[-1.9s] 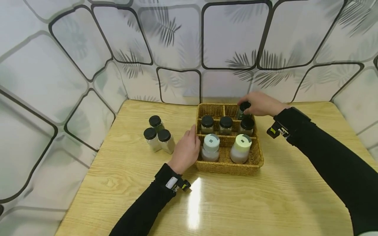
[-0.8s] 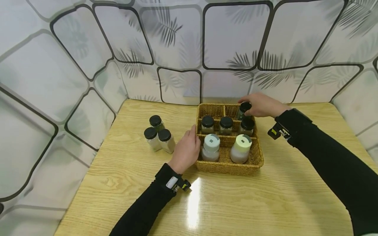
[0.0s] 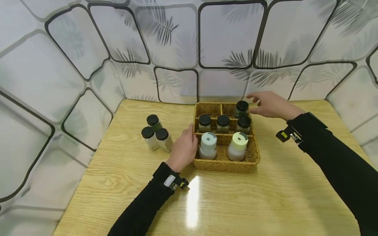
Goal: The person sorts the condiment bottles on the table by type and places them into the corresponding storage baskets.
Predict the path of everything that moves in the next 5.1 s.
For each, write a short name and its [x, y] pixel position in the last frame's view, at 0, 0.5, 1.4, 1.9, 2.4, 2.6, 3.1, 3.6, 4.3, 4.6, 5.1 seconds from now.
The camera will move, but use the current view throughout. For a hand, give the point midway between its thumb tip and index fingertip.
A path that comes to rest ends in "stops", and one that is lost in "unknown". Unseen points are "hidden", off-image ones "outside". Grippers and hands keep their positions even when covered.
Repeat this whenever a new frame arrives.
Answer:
left hand: [194, 129] [194, 129] [194, 128] [193, 129] [194, 129] [194, 128] [193, 130] [179, 115] [166, 114] [160, 119] [154, 120]
right hand: [247, 105] [256, 109] [253, 121] [251, 125] [250, 125] [250, 125] [251, 131] stops

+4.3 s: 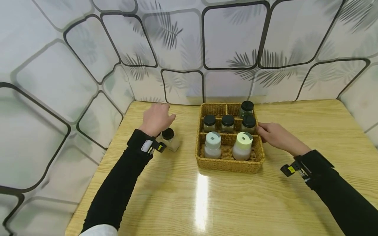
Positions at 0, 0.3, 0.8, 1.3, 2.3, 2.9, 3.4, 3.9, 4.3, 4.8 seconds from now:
black-lidded jar of olive green spice: [163, 124] [163, 124] [165, 126] [165, 126] [169, 120] [180, 109] [193, 101] [209, 100] [222, 100] [231, 102]
left hand: [172, 114] [166, 119] [161, 120] [161, 120] [162, 111] [173, 101] [186, 91] [208, 89] [221, 88] [234, 91]

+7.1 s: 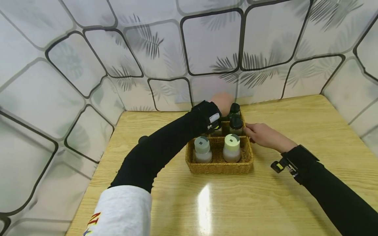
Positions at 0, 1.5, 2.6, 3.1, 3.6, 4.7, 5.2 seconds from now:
left hand: [229, 108] [214, 105] [194, 108] [184, 116] [176, 124] [163, 136] [163, 139]

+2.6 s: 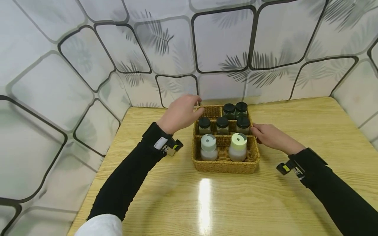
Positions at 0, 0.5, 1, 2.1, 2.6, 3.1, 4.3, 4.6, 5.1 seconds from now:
black-lidded jar of beige powder: [171, 151] [171, 151] [171, 151] [171, 151] [170, 144] [171, 144] [175, 125] [178, 117] [185, 107]
left hand: [203, 106] [192, 114] [184, 121] [170, 133] [170, 136] [171, 136] [176, 117] [178, 109] [186, 98]

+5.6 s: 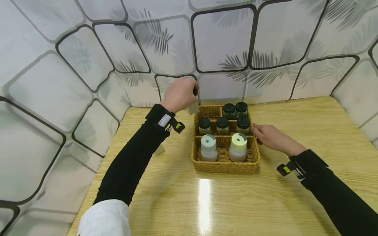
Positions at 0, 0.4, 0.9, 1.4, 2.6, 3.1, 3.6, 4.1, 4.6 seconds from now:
black-lidded jar of beige powder: [194, 103] [201, 103] [206, 107] [209, 110] [215, 113] [215, 114] [215, 115] [214, 112] [214, 112]
left hand: [196, 92] [205, 91] [211, 96] [210, 99] [220, 108] [220, 110] [221, 108] [217, 102] [209, 103]

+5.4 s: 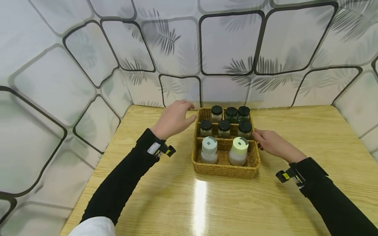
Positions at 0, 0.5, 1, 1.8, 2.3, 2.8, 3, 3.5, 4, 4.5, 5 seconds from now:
black-lidded jar of white powder: [160, 148] [160, 148] [160, 148] [160, 148] [158, 144] [159, 143] [160, 143] [163, 140] [169, 130] [179, 119] [189, 109]
left hand: [195, 113] [183, 118] [170, 125] [160, 134] [158, 135] [159, 135] [159, 134] [163, 131] [170, 121] [180, 110] [190, 100]

